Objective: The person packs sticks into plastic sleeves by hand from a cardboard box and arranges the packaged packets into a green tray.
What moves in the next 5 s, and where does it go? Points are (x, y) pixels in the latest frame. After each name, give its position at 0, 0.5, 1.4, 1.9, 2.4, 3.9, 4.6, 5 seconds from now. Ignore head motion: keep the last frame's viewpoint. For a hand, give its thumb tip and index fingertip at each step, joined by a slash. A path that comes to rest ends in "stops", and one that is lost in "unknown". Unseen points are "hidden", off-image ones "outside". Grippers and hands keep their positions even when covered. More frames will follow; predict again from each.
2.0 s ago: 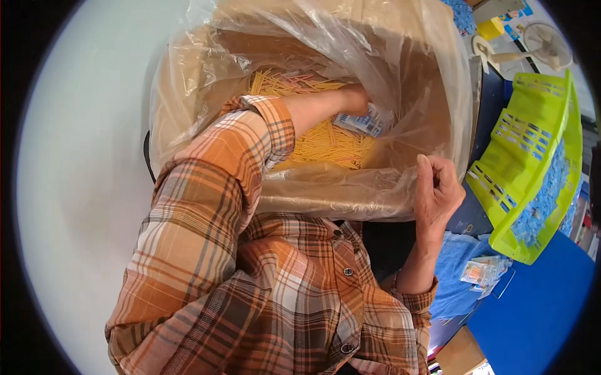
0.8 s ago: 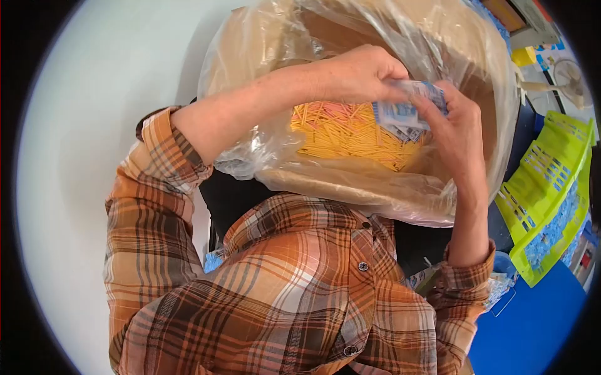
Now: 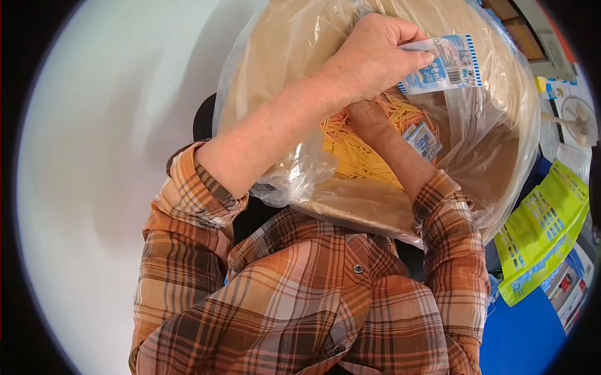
blue and white printed plastic sleeve: (440, 65) (446, 39) (427, 110) (413, 114) (405, 121) (445, 64) (446, 61) (477, 220)
bunch of pink sticks: hidden (377, 107) (433, 59) (426, 69) (444, 70) (477, 77) (429, 66) (472, 222)
left hand: (432, 59)/(434, 58) (442, 31)/(446, 35) (439, 102)/(424, 100) (425, 100)/(422, 99) (420, 112)/(417, 109) (450, 62)/(451, 59) (460, 52)/(451, 62) (448, 105)/(441, 98)
right hand: (352, 114)/(348, 109) (374, 108)/(376, 111) (444, 65)/(436, 64) (467, 59)/(452, 54) (469, 45)/(466, 58) (503, 57)/(508, 74) (522, 65)/(520, 56) (510, 235)/(519, 225)

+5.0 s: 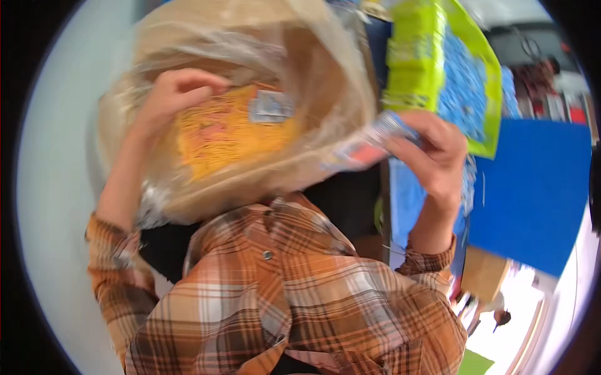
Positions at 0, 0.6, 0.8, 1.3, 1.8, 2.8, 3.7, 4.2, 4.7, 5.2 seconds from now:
blue and white printed plastic sleeve: (371, 144) (470, 180) (469, 177) (472, 179) (472, 179) hidden hidden hidden hidden hidden
bunch of pink sticks: (366, 151) (463, 182) (463, 182) (463, 180) (463, 180) hidden hidden hidden hidden hidden
blue and white printed plastic sleeve: (271, 106) (271, 106) (271, 106) (307, 72) (186, 192) (152, 68) (101, 100) (69, 145) (98, 178) (78, 193)
bunch of yellow sticks: hidden hidden hidden hidden hidden hidden hidden (250, 77) (225, 69) (228, 75)
left hand: (211, 93)/(220, 86) (272, 97)/(273, 90) (288, 88)/(295, 75) (285, 80)/(287, 78) (283, 98)/(280, 96) (165, 60)/(170, 70) (171, 62)/(179, 61) (184, 61)/(196, 63) (233, 114)/(229, 120) (240, 103)/(241, 98)
right hand: (388, 138)/(390, 119) (476, 179)/(484, 172) (462, 179)/(466, 171) (443, 174)/(448, 167) (353, 129)/(368, 105) (227, 142)/(228, 140) (226, 136)/(229, 134) (247, 67)/(246, 65) (222, 80)/(219, 76) (206, 78)/(228, 71)

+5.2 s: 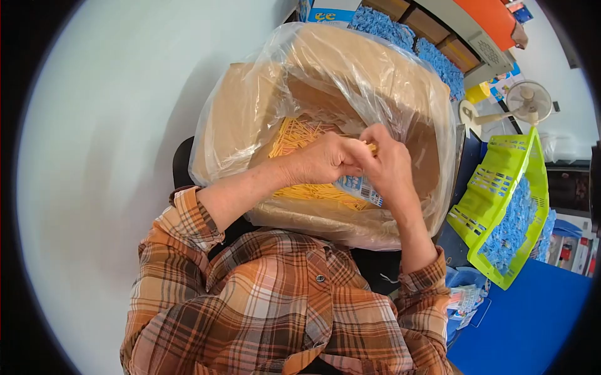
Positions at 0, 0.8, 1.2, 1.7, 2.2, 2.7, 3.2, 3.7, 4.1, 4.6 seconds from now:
blue and white printed plastic sleeve: (361, 187) (376, 139) (366, 151) (363, 153) (361, 179) (366, 146) (369, 166) (380, 153) (458, 289) (462, 287)
bunch of yellow sticks: (370, 148) (410, 95) (391, 109) (409, 138) (407, 145) (405, 152) (396, 159) (442, 254) (454, 289) (454, 288)
left hand: (358, 174)/(361, 171) (366, 137)/(372, 143) (361, 146)/(371, 147) (367, 144)/(375, 148) (363, 170)/(360, 167) (359, 149)/(362, 146) (362, 167)/(371, 162) (360, 155)/(365, 155) (367, 157)/(375, 150) (354, 170)/(361, 157)
right hand: (356, 138)/(367, 142) (410, 72)/(418, 80) (369, 99)/(376, 108) (415, 107)/(408, 121) (358, 129)/(371, 130) (411, 122)/(411, 135) (395, 125)/(400, 137) (374, 155)/(383, 146) (462, 292)/(465, 286) (457, 286)/(464, 281)

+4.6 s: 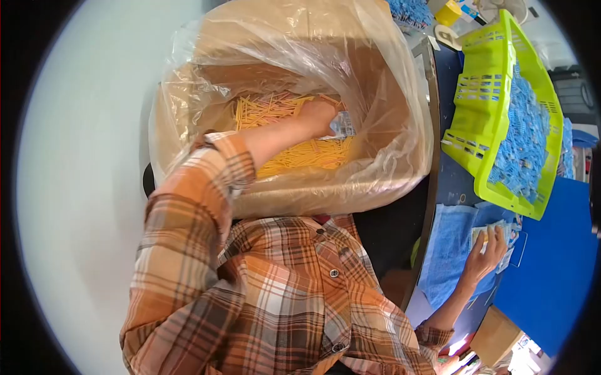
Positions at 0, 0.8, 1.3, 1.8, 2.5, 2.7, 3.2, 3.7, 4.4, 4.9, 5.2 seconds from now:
blue and white printed plastic sleeve: (339, 125) (319, 118) (235, 48) (253, 43) (276, 145) (296, 146) (311, 140) (313, 130) (308, 106) (304, 93) (299, 95)
bunch of yellow sticks: hidden hidden hidden hidden hidden hidden (309, 95) (331, 66) (345, 67) (356, 68) (352, 98)
left hand: (330, 132)/(334, 116) (306, 112)/(308, 113) (227, 50)/(232, 59) (240, 51)/(242, 55) (271, 132)/(268, 132) (294, 138)/(291, 135) (301, 129)/(309, 122) (303, 127)/(301, 126) (291, 103)/(288, 106) (289, 91)/(297, 93) (286, 93)/(294, 94)
right hand: (485, 234)/(492, 228) (400, 187)/(402, 175) (253, 158)/(257, 157) (247, 187)/(246, 179) (303, 130)/(295, 124) (309, 128)/(308, 121) (291, 96)/(301, 84) (320, 36)/(331, 47) (268, 66)/(286, 66) (333, 41)/(346, 53) (328, 68)/(346, 84)

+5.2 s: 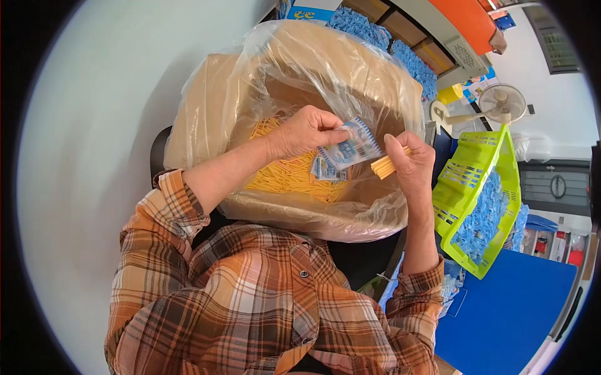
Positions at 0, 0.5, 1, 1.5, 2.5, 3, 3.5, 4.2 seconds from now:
blue and white printed plastic sleeve: (350, 144) (350, 153) (355, 148) (418, 273) (438, 266) (438, 266) (438, 266) hidden
bunch of yellow sticks: (389, 163) (379, 160) (347, 152) (415, 272) (435, 267) (435, 267) (435, 267) hidden
blue and white printed plastic sleeve: (329, 169) (329, 169) (329, 169) (329, 169) (329, 169) (329, 169) (330, 172) (317, 87)
left hand: (345, 140)/(348, 142) (342, 153)/(351, 147) (345, 146)/(348, 145) (347, 162)/(351, 153) (324, 170)/(330, 154) (331, 173)/(334, 160) (328, 164)/(327, 162) (310, 82)/(314, 83)
right hand: (387, 137)/(394, 153) (376, 130)/(381, 146) (375, 130)/(381, 131) (427, 278)/(433, 271) (424, 273)/(428, 269) (413, 267)/(416, 263) (408, 256)/(413, 251) (285, 151)/(286, 150)

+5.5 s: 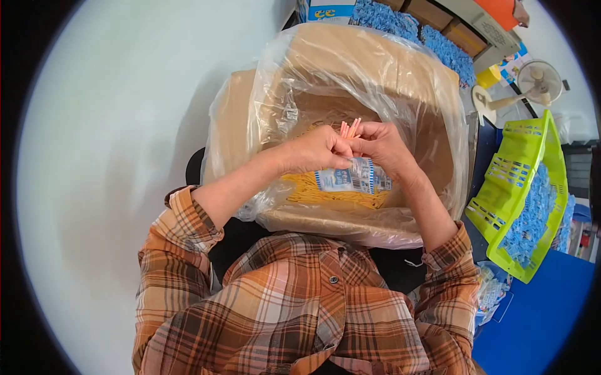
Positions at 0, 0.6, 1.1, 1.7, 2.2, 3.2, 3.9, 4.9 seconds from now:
blue and white printed plastic sleeve: (345, 175) (346, 171) (351, 175) (366, 154) (357, 165) (370, 157) (435, 241) (481, 279)
bunch of pink sticks: (350, 130) hidden hidden (409, 80) (405, 95) (394, 137) (413, 228) (477, 278)
left hand: (347, 168)/(347, 169) (346, 157)/(351, 156) (350, 166)/(353, 160) (359, 148)/(364, 150) (358, 152)/(360, 150) (361, 156)/(369, 148) (358, 151)/(368, 146) (380, 189)/(379, 183)
right hand: (346, 141)/(347, 141) (337, 133)/(353, 124) (349, 123)/(356, 130) (410, 56)/(421, 66) (347, 113)/(365, 118) (381, 117)/(388, 130) (426, 230)/(431, 221) (483, 278)/(493, 272)

